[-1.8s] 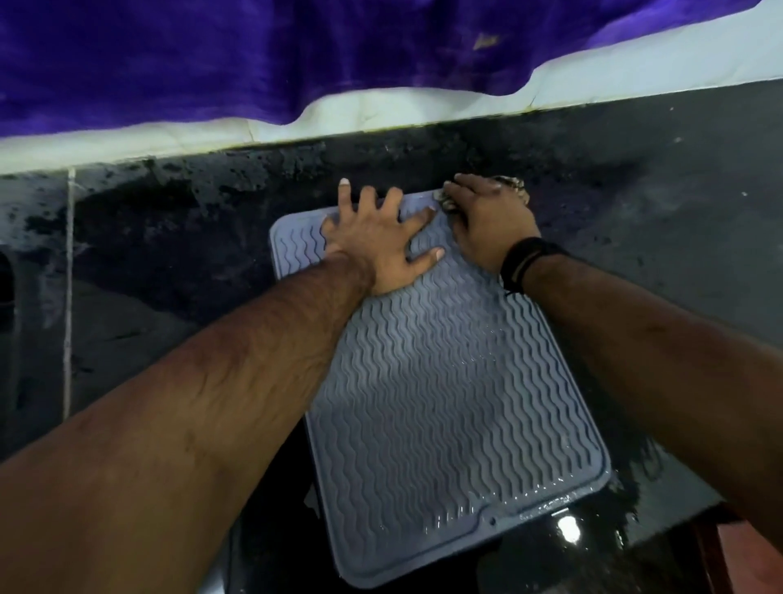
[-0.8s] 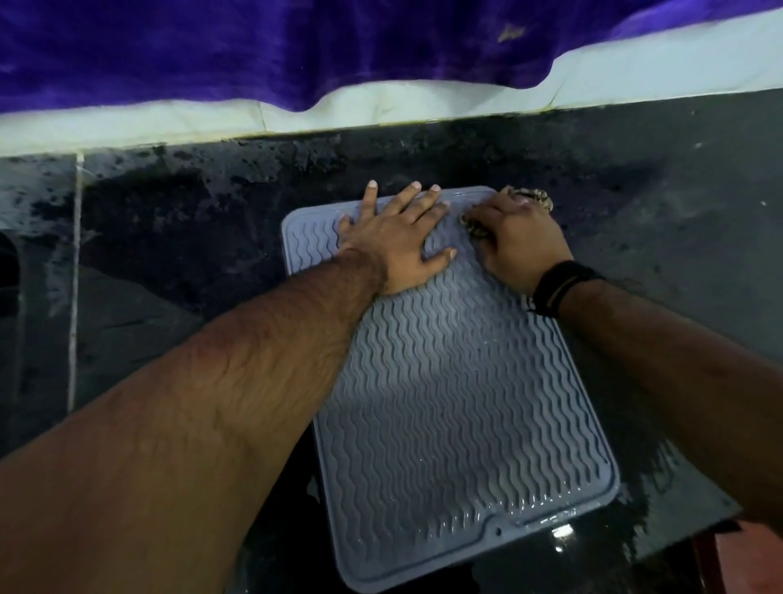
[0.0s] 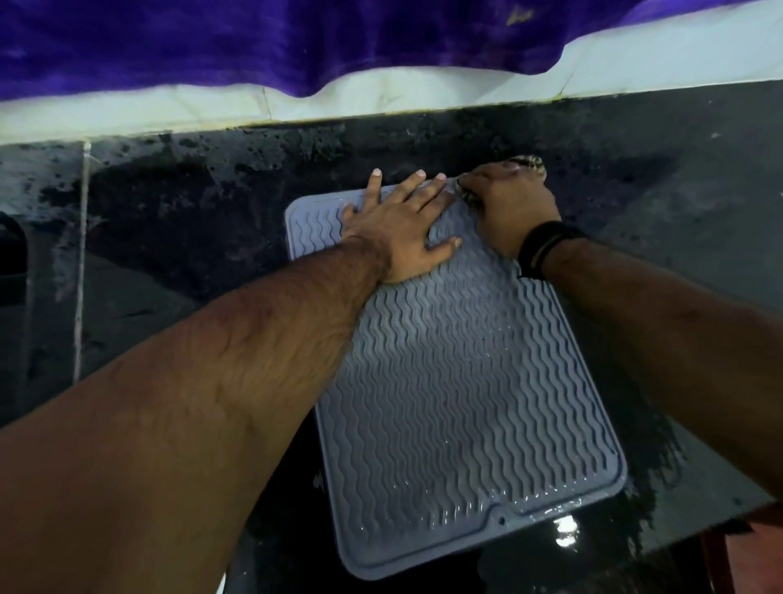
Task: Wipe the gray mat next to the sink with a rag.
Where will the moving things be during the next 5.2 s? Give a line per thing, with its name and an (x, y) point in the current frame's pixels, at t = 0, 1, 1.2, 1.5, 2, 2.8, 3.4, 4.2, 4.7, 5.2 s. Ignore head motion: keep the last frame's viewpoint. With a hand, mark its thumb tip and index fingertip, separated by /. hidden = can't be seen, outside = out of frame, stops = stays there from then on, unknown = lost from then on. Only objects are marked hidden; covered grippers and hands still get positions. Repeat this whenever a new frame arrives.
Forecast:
checkered rag: (514, 169) (520, 174) (525, 201) (524, 171) (531, 176) (540, 177) (525, 184) (534, 212) (532, 227) (536, 242)
right hand: (468, 205)/(462, 182) (472, 209)/(465, 187) (490, 237)/(482, 225) (482, 202)/(478, 185) (493, 206)/(490, 186) (501, 203)/(498, 191) (486, 217)/(482, 197) (495, 238)/(486, 222) (496, 258)/(486, 245) (497, 279)/(490, 257)

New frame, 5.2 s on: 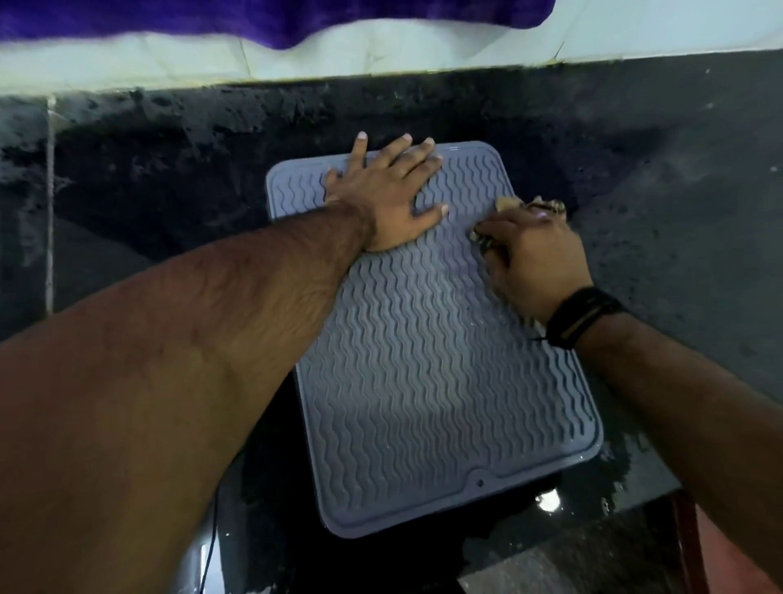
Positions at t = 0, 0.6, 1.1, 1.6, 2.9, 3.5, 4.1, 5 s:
checkered rag: (524, 209) (532, 201) (540, 224) (541, 237) (550, 260) (557, 291) (573, 323) (618, 405)
right hand: (483, 247)/(478, 226) (491, 224)/(484, 206) (499, 251)/(488, 235) (501, 269)/(489, 259) (511, 291)/(501, 270) (515, 328)/(499, 303) (534, 368)/(519, 343) (588, 439)/(566, 415)

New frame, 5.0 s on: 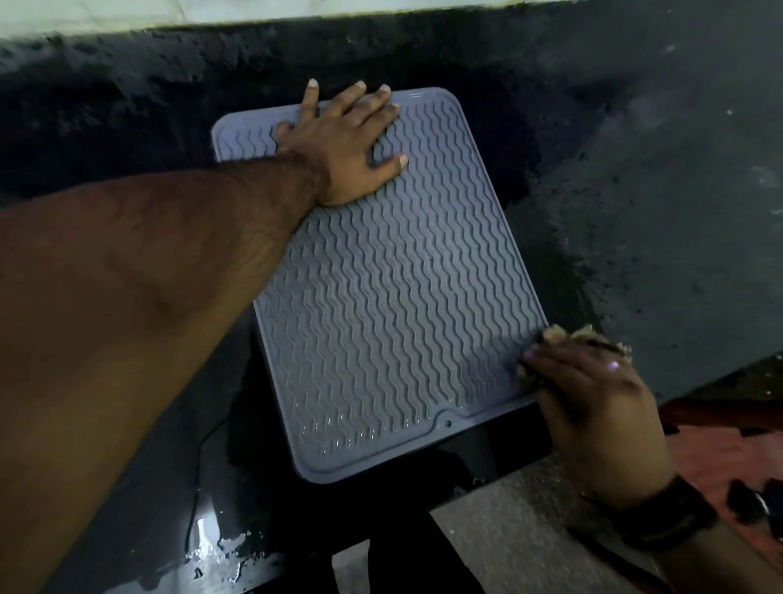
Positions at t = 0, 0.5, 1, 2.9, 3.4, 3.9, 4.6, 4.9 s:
checkered rag: (573, 343) (585, 370) (552, 220) (388, 430) (434, 413) (507, 396) (591, 369) (612, 351)
right hand: (544, 377)/(526, 357) (556, 423)/(533, 395) (517, 247)/(509, 223) (335, 487)/(319, 459) (418, 471)/(391, 444) (493, 452)/(468, 419) (570, 417)/(552, 379) (588, 386)/(567, 357)

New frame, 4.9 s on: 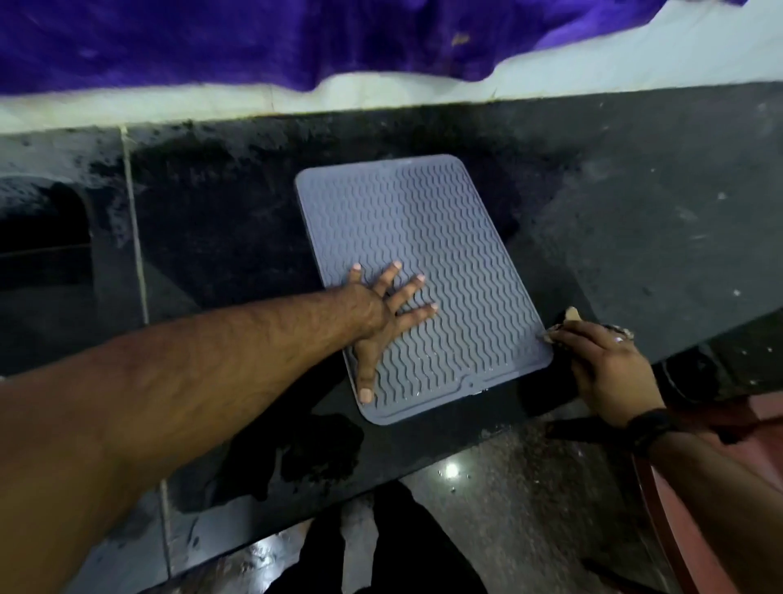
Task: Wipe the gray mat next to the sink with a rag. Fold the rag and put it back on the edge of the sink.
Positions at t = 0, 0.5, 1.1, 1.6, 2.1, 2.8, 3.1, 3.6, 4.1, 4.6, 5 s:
checkered rag: (585, 327) (349, 234) (126, 179) (179, 170) (151, 134) (186, 155) (200, 179) (215, 228) (202, 175) (201, 170) (193, 172)
left hand: (364, 395)/(433, 301) (335, 228)/(340, 186) (136, 128)/(128, 118) (106, 156)/(120, 96) (133, 117)/(117, 85) (140, 156)/(138, 133) (119, 171)/(149, 145) (194, 226)/(187, 202) (163, 191)/(167, 166) (169, 195)/(165, 156) (234, 232)/(220, 193)
right hand: (571, 355)/(554, 335) (354, 214)/(363, 188) (121, 155)/(148, 82) (146, 171)/(141, 142) (146, 155)/(147, 113) (192, 170)/(187, 134) (222, 164)/(200, 132) (219, 216)/(225, 207) (217, 186)/(225, 168) (241, 191)/(251, 171) (338, 226)/(346, 208)

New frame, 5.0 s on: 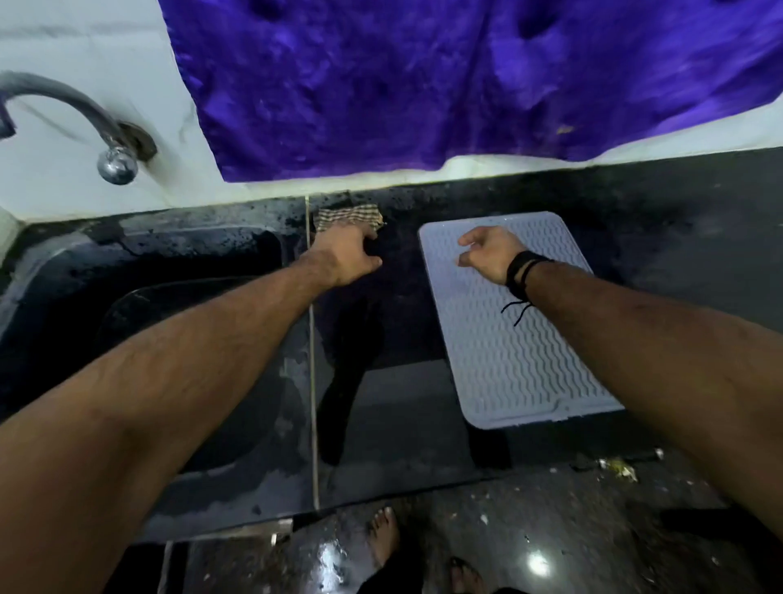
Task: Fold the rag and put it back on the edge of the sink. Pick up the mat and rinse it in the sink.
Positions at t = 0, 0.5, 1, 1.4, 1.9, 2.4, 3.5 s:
gray ribbed silicone mat: (516, 311) (523, 308) (524, 310) (519, 317) (487, 329) (417, 338) (408, 340)
left hand: (379, 260)/(370, 234) (481, 347)/(460, 338) (482, 339)/(461, 332) (450, 341)/(456, 345) (408, 341)/(403, 340) (322, 349)/(317, 342) (328, 380)/(319, 388)
right hand: (453, 260)/(459, 247) (597, 338)/(611, 322) (605, 335)/(614, 331) (596, 322)/(600, 320) (557, 320)/(552, 315) (479, 312)/(472, 302) (482, 331)/(481, 325)

